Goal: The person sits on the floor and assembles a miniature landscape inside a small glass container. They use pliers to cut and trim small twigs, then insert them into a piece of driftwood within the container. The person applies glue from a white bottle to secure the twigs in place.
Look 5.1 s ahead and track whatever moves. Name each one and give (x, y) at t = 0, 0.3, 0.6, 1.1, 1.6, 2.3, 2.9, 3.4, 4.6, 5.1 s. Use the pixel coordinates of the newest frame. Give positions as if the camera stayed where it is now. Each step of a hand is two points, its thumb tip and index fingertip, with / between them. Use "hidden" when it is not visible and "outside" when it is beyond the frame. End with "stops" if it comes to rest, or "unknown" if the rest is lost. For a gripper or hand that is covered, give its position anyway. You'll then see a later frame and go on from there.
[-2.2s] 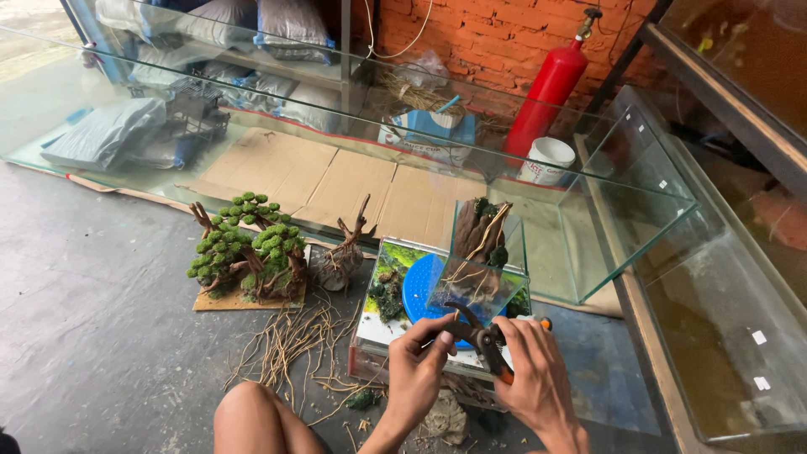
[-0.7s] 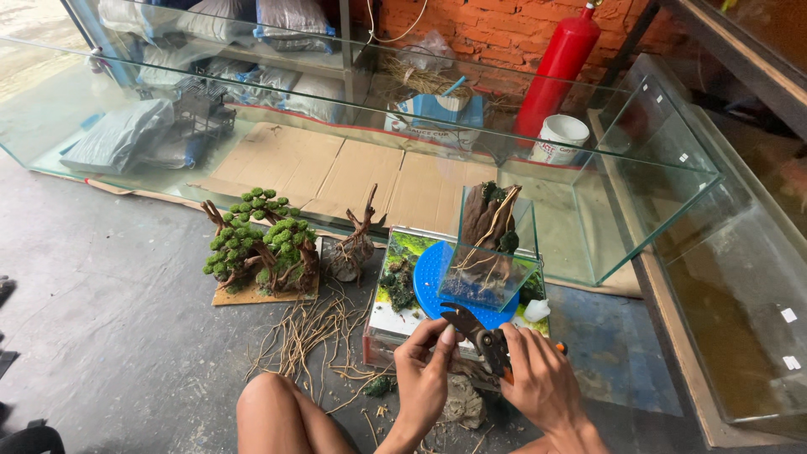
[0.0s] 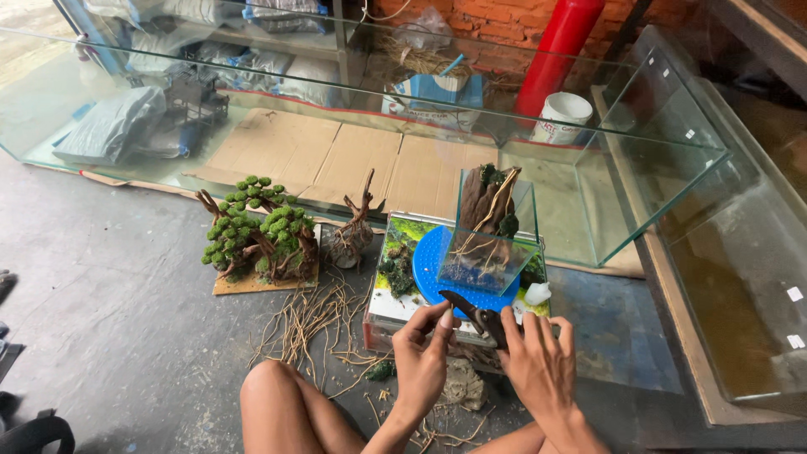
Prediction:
orange and black pruning pliers: (487, 322) (486, 323) (485, 322) (438, 330) (425, 317) (400, 311) (407, 318) (404, 324) (405, 313) (405, 313)
thin trimmed twig: (449, 306) (448, 304) (446, 304) (400, 275) (412, 259) (563, 68) (477, 174) hidden hidden hidden
left hand: (450, 313)/(455, 307) (450, 312)/(454, 305) (444, 311)/(448, 299) (403, 283)/(402, 275) (414, 269)/(415, 264) (563, 80)/(558, 83) (472, 182)/(478, 173) (479, 189)/(470, 179) (468, 181)/(483, 182) (474, 177)/(483, 181)
right hand: (502, 348)/(507, 308) (504, 349)/(504, 305) (514, 348)/(493, 296) (450, 331)/(432, 332) (388, 323)/(400, 304) (377, 342)/(397, 302) (394, 339)/(407, 301) (397, 340)/(411, 301) (393, 354)/(410, 302) (393, 354)/(410, 302)

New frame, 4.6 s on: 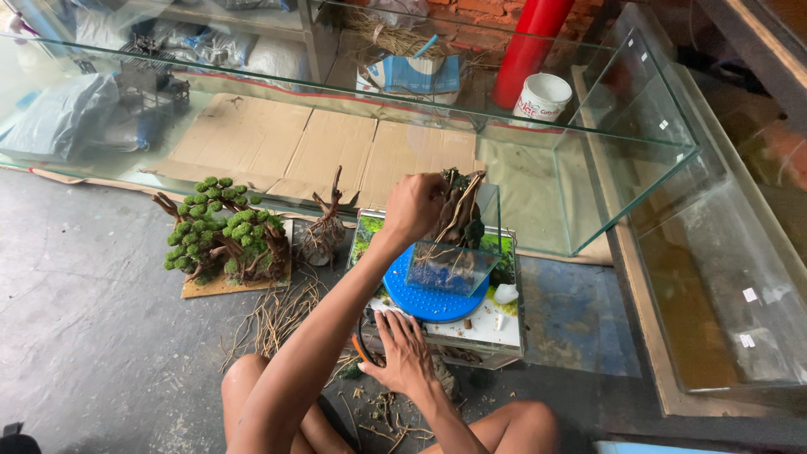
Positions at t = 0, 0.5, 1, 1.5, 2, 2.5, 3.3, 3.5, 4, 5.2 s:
left hand: (430, 194)/(446, 194) (437, 189)/(446, 192) (423, 196)/(425, 199) (429, 208)/(428, 208) (429, 211)/(428, 206) (429, 209)/(433, 192) (435, 206)/(440, 192) (432, 207)/(441, 189) (428, 212)/(441, 189) (427, 207)/(434, 185)
right hand: (361, 365)/(377, 312) (361, 365)/(377, 312) (357, 362)/(377, 313) (457, 185)/(455, 181) (433, 173)/(434, 169) (433, 176)/(433, 175) (435, 177)/(437, 177) (434, 176)/(436, 177) (435, 173)/(436, 169) (436, 184)/(438, 179)

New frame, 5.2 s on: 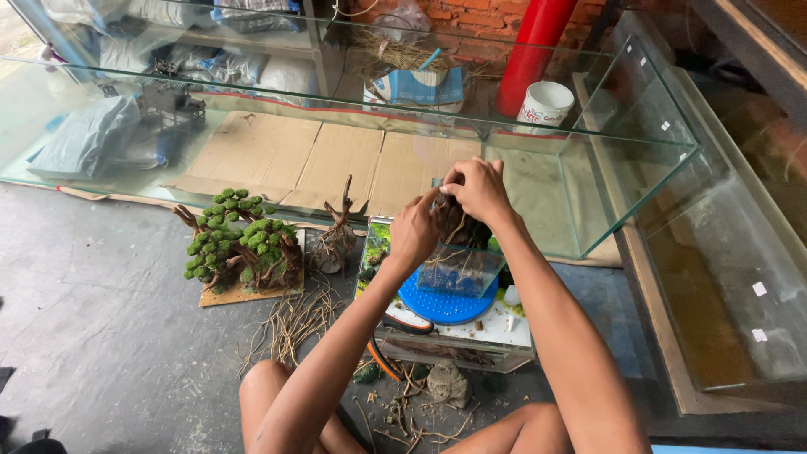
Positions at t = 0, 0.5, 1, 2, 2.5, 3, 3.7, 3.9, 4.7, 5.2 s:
left hand: (435, 211)/(441, 191) (438, 219)/(454, 199) (433, 219)/(452, 195) (440, 213)/(442, 206) (444, 200)/(443, 195) (463, 189)/(456, 187) (462, 192)/(459, 195) (451, 191)/(450, 191) (472, 193)/(472, 194) (445, 203)/(444, 202)
right hand: (443, 190)/(445, 185) (441, 191)/(445, 189) (444, 189)/(446, 187) (483, 233)/(478, 224) (506, 347)/(502, 338) (506, 317)/(504, 304) (499, 208)/(512, 194) (495, 208)/(511, 195) (488, 205)/(510, 193) (485, 206)/(508, 195)

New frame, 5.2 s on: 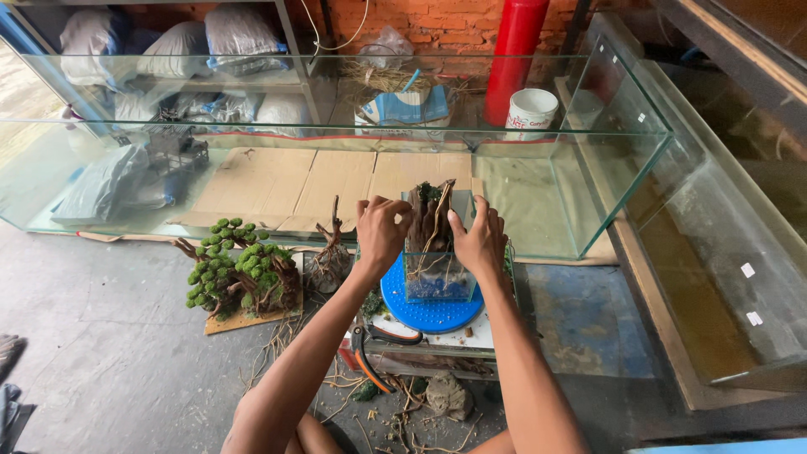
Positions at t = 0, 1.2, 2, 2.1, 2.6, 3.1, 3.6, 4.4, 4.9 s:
right hand: (451, 211)/(475, 199) (446, 214)/(474, 200) (446, 215)/(473, 200) (446, 215)/(473, 200) (448, 218)/(473, 199) (425, 207)/(409, 186) (422, 211)/(405, 198) (421, 212)/(404, 197) (496, 243)/(509, 222)

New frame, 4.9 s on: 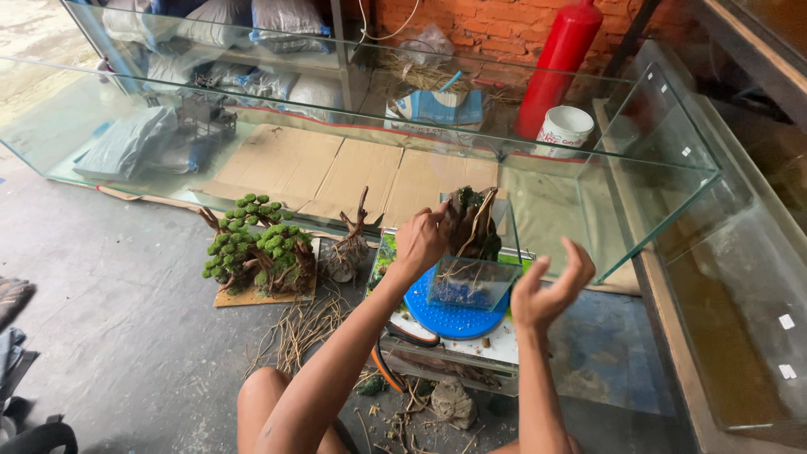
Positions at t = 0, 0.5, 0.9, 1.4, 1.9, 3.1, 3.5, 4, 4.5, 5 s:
white glue bottle: hidden (525, 314) (525, 314) (525, 314) (525, 314) (478, 212) stops
right hand: (543, 256)/(561, 237) (521, 335)/(554, 310) (517, 324)/(535, 306) (519, 325)/(546, 309) (528, 329)/(560, 311) (473, 223)/(483, 216) (470, 215)/(481, 209) stops

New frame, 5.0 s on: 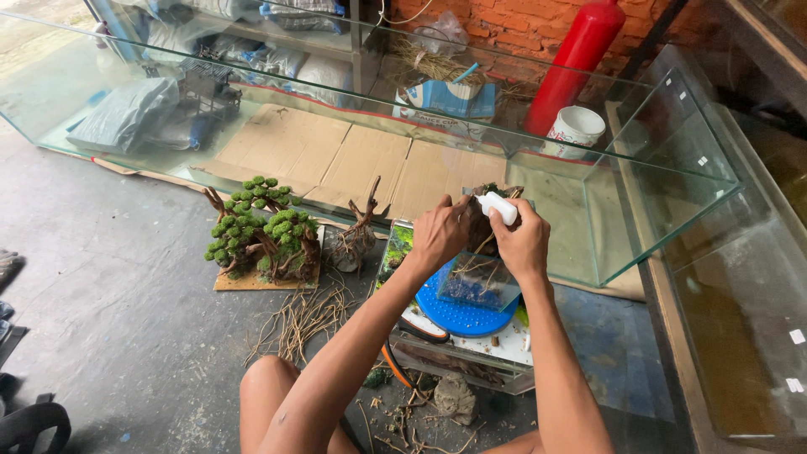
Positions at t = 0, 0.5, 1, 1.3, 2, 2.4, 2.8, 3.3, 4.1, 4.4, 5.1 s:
white glue bottle: (498, 208) (499, 204) (498, 202) (502, 202) (505, 201) (508, 199) (505, 202) (502, 203) (501, 204) (500, 204) (519, 200)
right hand: (495, 209)/(503, 204) (496, 206)/(504, 201) (495, 202)/(502, 198) (499, 202)/(507, 198) (505, 200)/(510, 197) (508, 199)/(513, 194) (503, 200)/(509, 196) (500, 205)/(506, 201) (497, 205)/(504, 200) (497, 205)/(504, 200) (517, 200)/(523, 198)

